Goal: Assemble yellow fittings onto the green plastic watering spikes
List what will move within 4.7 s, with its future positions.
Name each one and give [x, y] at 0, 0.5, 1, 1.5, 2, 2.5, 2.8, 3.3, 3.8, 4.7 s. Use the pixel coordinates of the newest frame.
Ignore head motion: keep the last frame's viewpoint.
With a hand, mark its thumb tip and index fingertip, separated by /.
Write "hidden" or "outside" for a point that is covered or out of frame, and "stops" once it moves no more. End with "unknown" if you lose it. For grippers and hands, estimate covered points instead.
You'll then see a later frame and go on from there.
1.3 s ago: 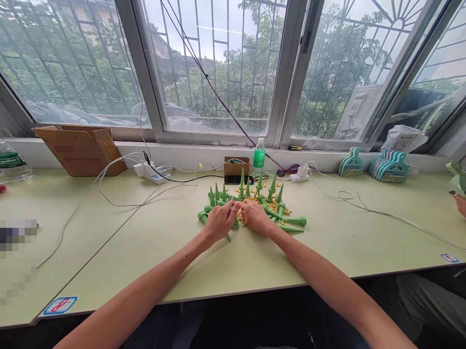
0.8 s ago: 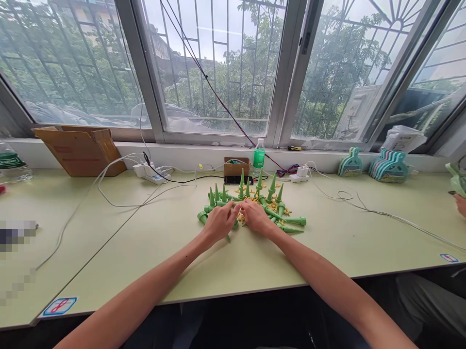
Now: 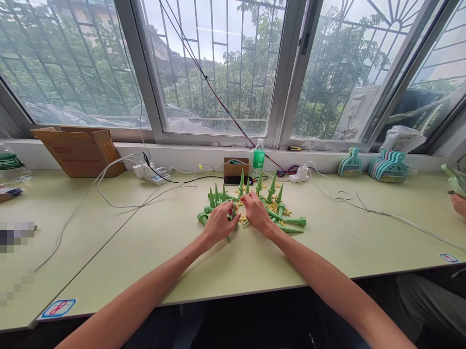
green plastic watering spike: [233, 214] [234, 214] [235, 214] [232, 211] [229, 209] [227, 207] stops
left hand: [239, 214]/[235, 215] [239, 217]/[236, 216] [239, 218]/[235, 220] [239, 215]/[237, 219] [238, 208]/[236, 211] [236, 205]/[233, 209] stops

